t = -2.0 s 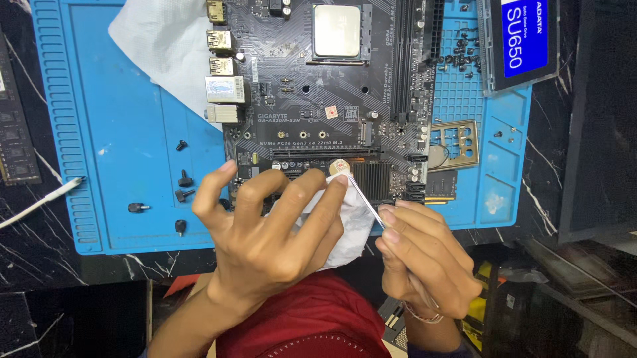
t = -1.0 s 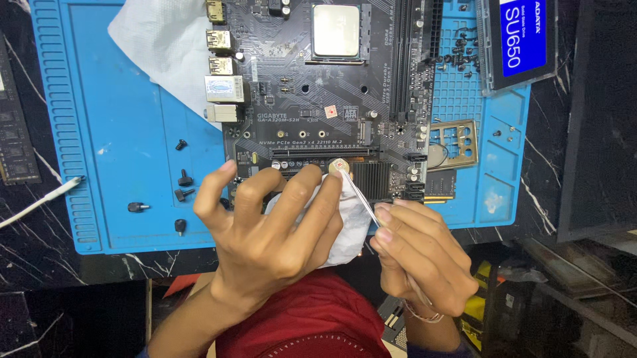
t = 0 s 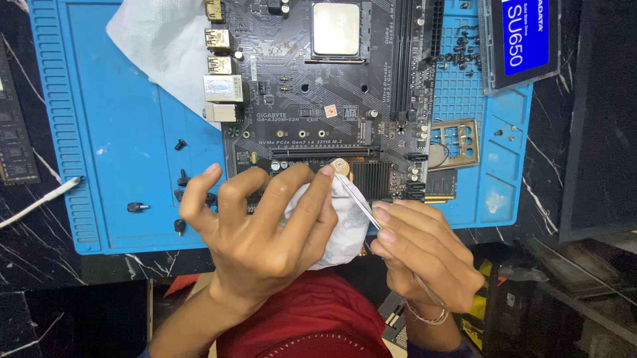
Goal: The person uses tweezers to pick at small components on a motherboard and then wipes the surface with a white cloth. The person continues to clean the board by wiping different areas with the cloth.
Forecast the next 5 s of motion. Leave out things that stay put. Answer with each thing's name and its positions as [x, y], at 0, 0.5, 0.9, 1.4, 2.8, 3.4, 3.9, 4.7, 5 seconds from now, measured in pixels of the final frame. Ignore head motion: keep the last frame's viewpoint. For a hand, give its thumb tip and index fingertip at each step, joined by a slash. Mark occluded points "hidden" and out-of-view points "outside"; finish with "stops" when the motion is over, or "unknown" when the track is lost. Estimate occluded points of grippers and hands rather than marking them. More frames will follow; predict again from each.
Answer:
metal tweezers: [384, 233] [384, 234] [382, 232] [387, 233] [387, 231] [382, 230] [384, 228] [395, 230] [397, 229]
left hand: [323, 181]/[332, 173] [318, 176]/[326, 184] [324, 169]/[328, 178] [313, 173]/[328, 183] [330, 171]/[328, 180] [309, 177]/[323, 188] [315, 176]/[326, 187] [313, 169]/[326, 179] [321, 168]/[330, 176]
right hand: [380, 246]/[381, 235] [376, 242]/[377, 235] [374, 241]/[373, 232] [382, 241]/[381, 232] [381, 242]/[382, 231] [378, 235]/[376, 228] [378, 231]/[377, 227] [388, 228]/[388, 225] [394, 234]/[393, 226]

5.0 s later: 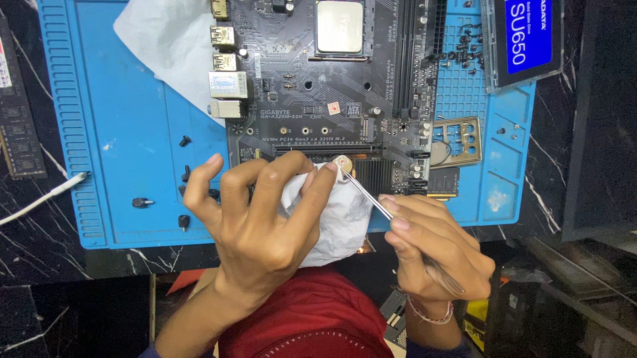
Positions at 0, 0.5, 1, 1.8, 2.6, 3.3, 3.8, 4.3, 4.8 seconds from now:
metal tweezers: [399, 226] [391, 227] [388, 226] [387, 226] [389, 230] [384, 229] [385, 227] [393, 230] [395, 232]
left hand: [324, 164]/[333, 172] [324, 164]/[334, 171] [327, 168]/[333, 174] [332, 181]/[334, 181] [305, 163]/[321, 175] [324, 170]/[328, 177] [320, 169]/[330, 171] [320, 171]/[329, 180] [306, 173]/[325, 176]
right hand: [396, 230]/[395, 223] [385, 227]/[385, 224] [379, 230]/[379, 224] [381, 230]/[378, 223] [384, 235]/[383, 228] [380, 234]/[374, 226] [382, 231]/[377, 225] [388, 231]/[387, 227] [391, 236]/[391, 229]

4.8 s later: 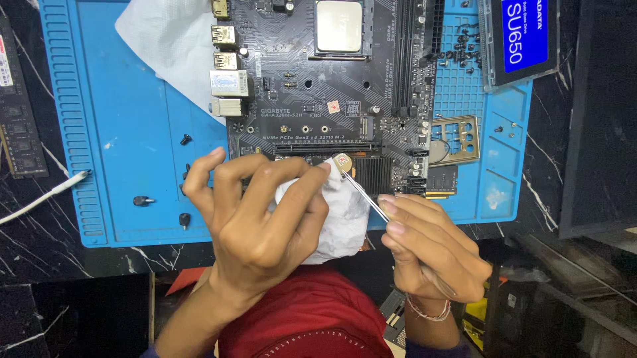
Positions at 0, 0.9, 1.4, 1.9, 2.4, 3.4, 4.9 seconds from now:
left hand: [307, 171]/[325, 174] [332, 166]/[335, 167] [316, 158]/[317, 160] [319, 160]/[330, 165] [307, 163]/[318, 168] [326, 173]/[328, 176] [314, 154]/[330, 164]

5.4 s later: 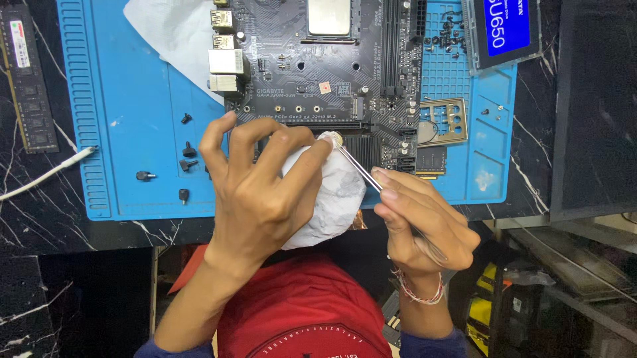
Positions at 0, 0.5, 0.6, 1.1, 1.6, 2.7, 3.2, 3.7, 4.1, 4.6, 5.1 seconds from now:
metal tweezers: [389, 199] [390, 199] [389, 198] [390, 200] [390, 199] [402, 204] [485, 200] [491, 195] [526, 206] [463, 184] [540, 88]
crumpled white cleaning cloth: [325, 193] [325, 192] [325, 192] [323, 192] [322, 193] [345, 210] [378, 177] [374, 37] [370, 143] [368, 142] [386, 115]
left hand: [315, 145]/[324, 147] [307, 151]/[316, 152] [314, 140]/[323, 145] [302, 154]/[312, 152] [310, 174]/[305, 144] [324, 198]/[337, 171] [320, 208]/[385, 133] [380, 38]/[393, 52] [326, 192]/[369, 187] [316, 186]/[315, 177] [360, 98]/[361, 21]
right hand: [380, 200]/[385, 193] [382, 200]/[386, 193] [382, 202]/[385, 192] [383, 202]/[386, 193] [384, 204]/[387, 196] [398, 210]/[403, 197] [495, 216]/[497, 189] [499, 209]/[502, 181] [577, 210]/[520, 200] [393, 186]/[446, 199] [452, 88]/[529, 101]

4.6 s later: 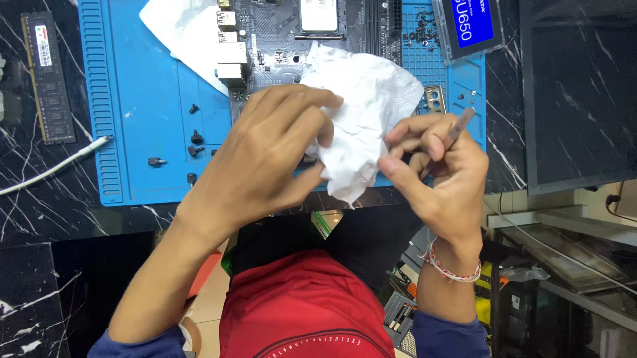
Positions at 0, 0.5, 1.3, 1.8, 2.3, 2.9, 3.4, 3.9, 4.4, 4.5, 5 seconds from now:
metal tweezers: [443, 147] [496, 55] [483, 63] [466, 70] [471, 59] [541, 47] [506, 85] [434, 114] [419, 146] stops
crumpled white cleaning cloth: [358, 114] [373, 85] [366, 96] [372, 88] [370, 116] [370, 41] [322, 39] [334, 81] [332, 83] stops
left hand: [314, 158]/[314, 144] [350, 66]/[348, 3] [301, 80]/[350, 77] [343, 105]/[341, 49] [347, 101]/[348, 62] [312, 51]/[325, 47] [261, 46]/[313, 21] [316, 129]/[326, 99] [334, 130]/[284, 54] [328, 132]/[290, 68] [313, 82]/[294, 52]
right hand: [383, 156]/[430, 162] [426, 62]/[489, 66] [437, 80]/[483, 66] [416, 81]/[470, 65] [408, 124]/[460, 75] [585, 17]/[533, 30] [566, 72]/[491, 72] [434, 106]/[421, 106] [413, 143]/[409, 137] [415, 142]/[410, 137] [421, 143]/[414, 136]

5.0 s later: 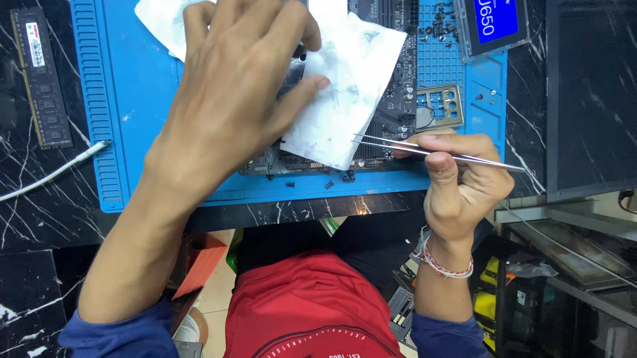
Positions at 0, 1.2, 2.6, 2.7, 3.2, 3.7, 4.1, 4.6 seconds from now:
metal tweezers: [440, 154] [458, 123] [383, 190] [353, 201] [235, 279] outside outside outside
crumpled white cleaning cloth: [340, 89] [349, 116] [282, 247] [260, 269] [146, 336] outside outside outside
left hand: [321, 83]/[301, 52] [362, 96]/[340, 94] [258, 267]/[230, 255] [230, 291]/[204, 281] outside outside outside outside
right hand: [438, 151]/[428, 142] [395, 137]/[437, 141] [300, 225]/[369, 220] [283, 239]/[344, 237] [179, 304]/[244, 310] outside outside outside

